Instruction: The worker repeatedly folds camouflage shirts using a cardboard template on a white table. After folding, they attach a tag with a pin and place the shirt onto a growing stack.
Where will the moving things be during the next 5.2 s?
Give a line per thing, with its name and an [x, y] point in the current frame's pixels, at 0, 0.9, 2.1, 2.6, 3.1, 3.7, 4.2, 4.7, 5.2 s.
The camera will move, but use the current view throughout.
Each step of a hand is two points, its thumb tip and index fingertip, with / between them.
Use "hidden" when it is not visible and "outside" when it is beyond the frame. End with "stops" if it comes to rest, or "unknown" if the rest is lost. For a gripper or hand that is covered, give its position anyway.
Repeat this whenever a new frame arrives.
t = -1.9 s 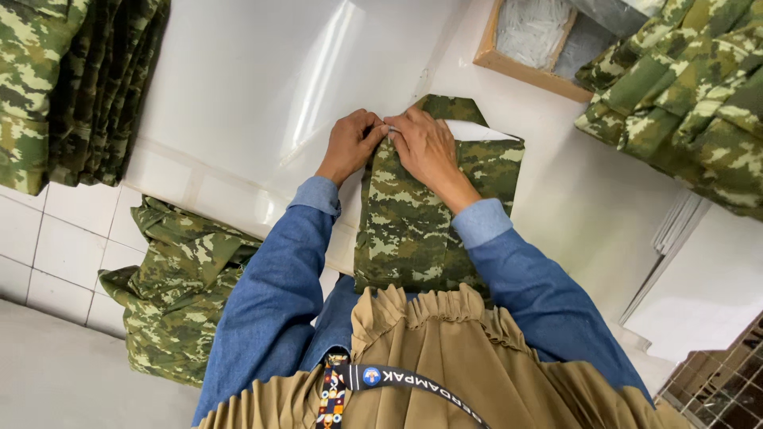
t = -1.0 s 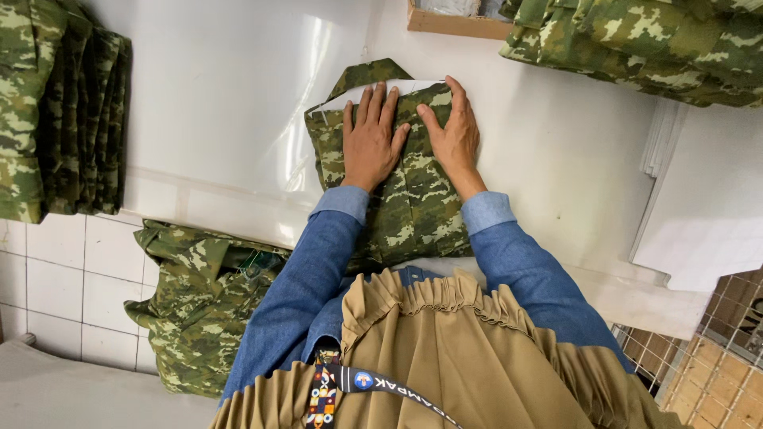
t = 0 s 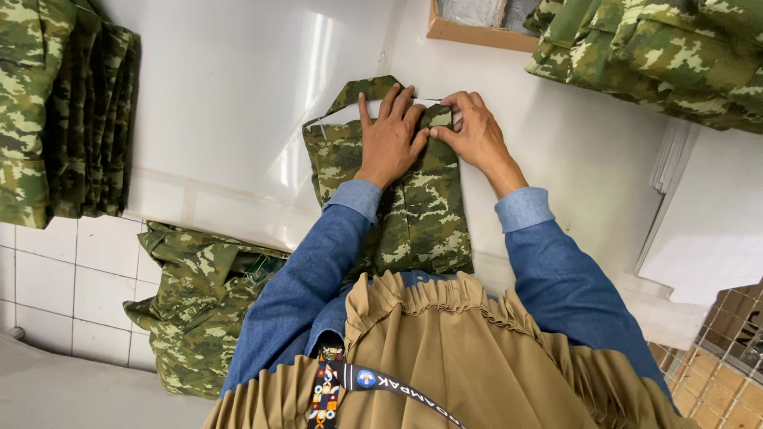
small clear plastic clip: hidden hidden hidden hidden [443, 111] [433, 101] [430, 100] stops
left hand: [425, 132]/[421, 113] [432, 128]/[423, 106] [435, 112]/[428, 113] stops
right hand: [435, 137]/[443, 106] [434, 124]/[443, 113] [464, 21]/[460, 5] outside [448, 123]/[446, 120] [444, 101]/[442, 101] [435, 89]/[434, 95] [435, 92]/[431, 96] [435, 99]/[438, 89]

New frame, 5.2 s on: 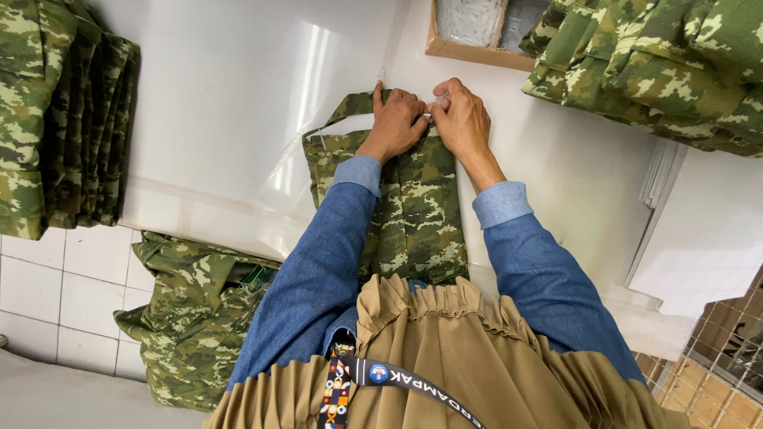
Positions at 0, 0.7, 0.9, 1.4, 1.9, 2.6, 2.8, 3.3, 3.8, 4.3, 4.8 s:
camouflage shirt: [391, 198] [390, 197] [390, 197] [390, 197] [386, 197] [381, 181] [350, 189] [337, 189] stops
green tag with small clear packet: hidden hidden hidden hidden hidden hidden [355, 83] [316, 71] [336, 65] [330, 79] [308, 121]
left hand: [434, 121]/[430, 119] [433, 121]/[430, 121] [434, 121]/[430, 120] [432, 118]/[422, 125] [395, 163]/[369, 130] [359, 241]/[363, 231] [362, 276]/[375, 266] [309, 62]/[297, 39] [330, 100]/[339, 76] [378, 119]/[359, 69] [318, 170]/[322, 160]
right hand: [435, 111]/[438, 101] [434, 112]/[437, 115] [436, 112]/[437, 116] [433, 114]/[444, 127] [453, 168]/[454, 157] [412, 258]/[402, 220] [360, 272]/[350, 237] [391, 158]/[399, 138] [370, 168]/[382, 145] [370, 164]/[381, 143] [356, 175]/[358, 150]

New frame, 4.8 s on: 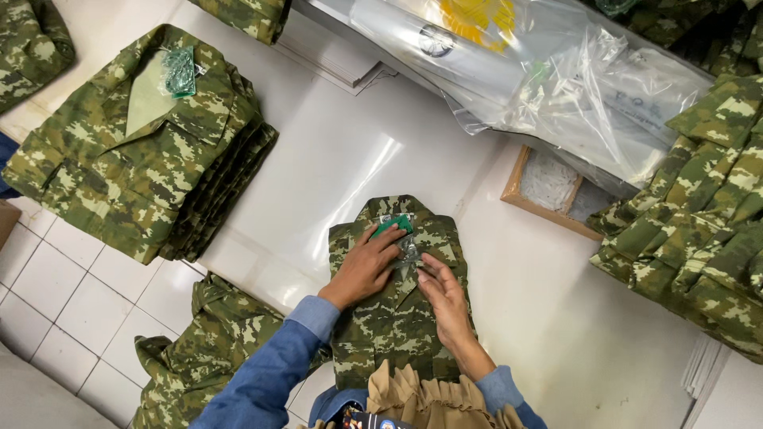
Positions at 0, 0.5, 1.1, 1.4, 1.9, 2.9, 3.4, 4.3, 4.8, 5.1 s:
camouflage shirt: [399, 296] [399, 296] [399, 296] [399, 296] [403, 295] [408, 288] [513, 313] outside outside outside
green tag with small clear packet: [398, 229] [406, 227] [415, 231] [418, 234] [414, 248] hidden hidden hidden hidden hidden
left hand: [392, 270]/[398, 263] [397, 261]/[411, 235] [420, 249]/[412, 228] [416, 259]/[416, 229] [406, 282]/[420, 257] [356, 305]/[344, 295] [422, 327]/[412, 282] outside outside outside
right hand: [423, 283]/[428, 261] [426, 281]/[427, 262] [434, 281]/[436, 261] [436, 279]/[444, 255] [436, 263]/[432, 243] [462, 313]/[474, 306] [604, 376]/[602, 346] outside outside outside

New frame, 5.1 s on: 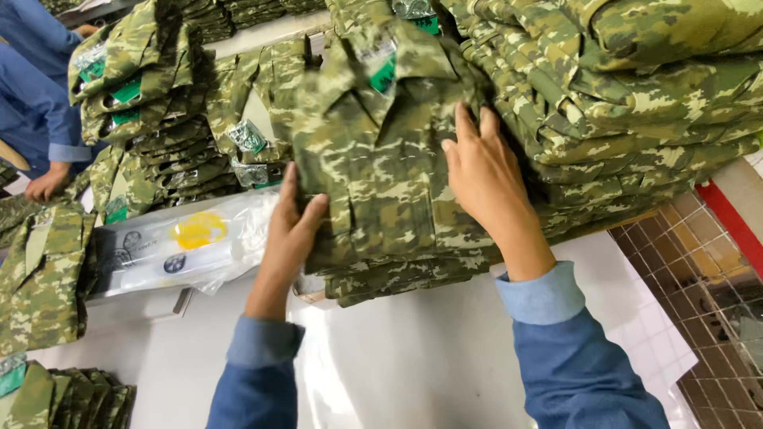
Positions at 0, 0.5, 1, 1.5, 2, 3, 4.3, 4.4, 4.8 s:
camouflage shirt: [393, 155] [325, 181] [273, 201] [403, 166] [383, 179] hidden hidden hidden hidden
left hand: [321, 205]/[287, 168] [262, 262]/[227, 229] [222, 295]/[180, 268] [338, 199]/[314, 168] [388, 248]/[360, 204] outside outside outside outside
right hand: [445, 151]/[455, 115] [372, 202]/[373, 144] [342, 223]/[338, 170] [447, 164]/[462, 139] [381, 202]/[397, 166] outside unknown

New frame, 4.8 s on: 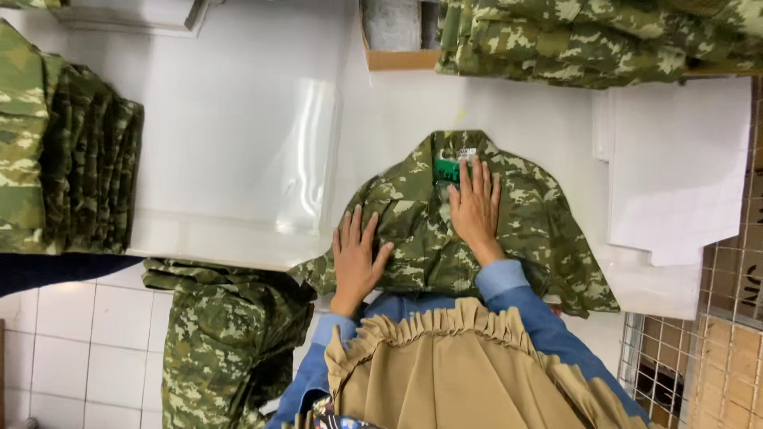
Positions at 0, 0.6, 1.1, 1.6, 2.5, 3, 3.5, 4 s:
yellow string tie: [454, 137] [454, 137] [465, 149] [476, 145] [434, 144] hidden hidden hidden
left hand: [392, 248]/[376, 218] [433, 172]/[437, 154] [458, 146]/[463, 132] [462, 148]/[460, 158] [423, 119]/[414, 162] [469, 181]/[462, 206] [397, 246]/[362, 217] [292, 224]/[297, 229]
right hand: [451, 191]/[462, 166] [470, 148]/[467, 140] [455, 141]/[454, 143] [474, 147]/[471, 143] [542, 104]/[543, 143] [479, 212]/[494, 151] [596, 378]/[600, 364] [522, 179]/[549, 157]

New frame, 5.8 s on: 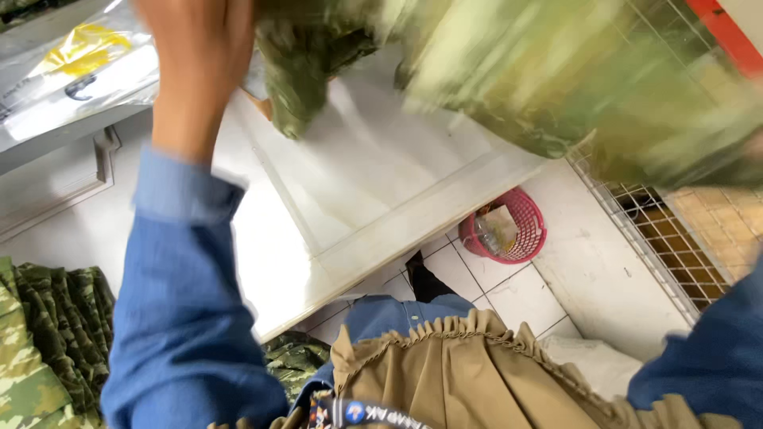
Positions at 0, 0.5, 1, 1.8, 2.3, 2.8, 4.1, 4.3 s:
camouflage shirt: [525, 77] [363, 178] [360, 175] [345, 163] [347, 161] [352, 167] [352, 182] [352, 182]
left hand: [265, 39]/[256, 50] [295, 229]/[274, 213] [264, 234]/[247, 233] [319, 189]/[296, 177] [318, 179]/[297, 166] [238, 284]/[195, 311] [356, 196]/[337, 178] [372, 179]/[346, 175]
right hand: [721, 237]/[669, 193] [345, 207]/[338, 176] [441, 149]/[446, 134] [422, 98]/[438, 90] [392, 135]/[387, 106] [431, 123]/[437, 100] [438, 113]/[441, 92] [431, 117]/[434, 97]

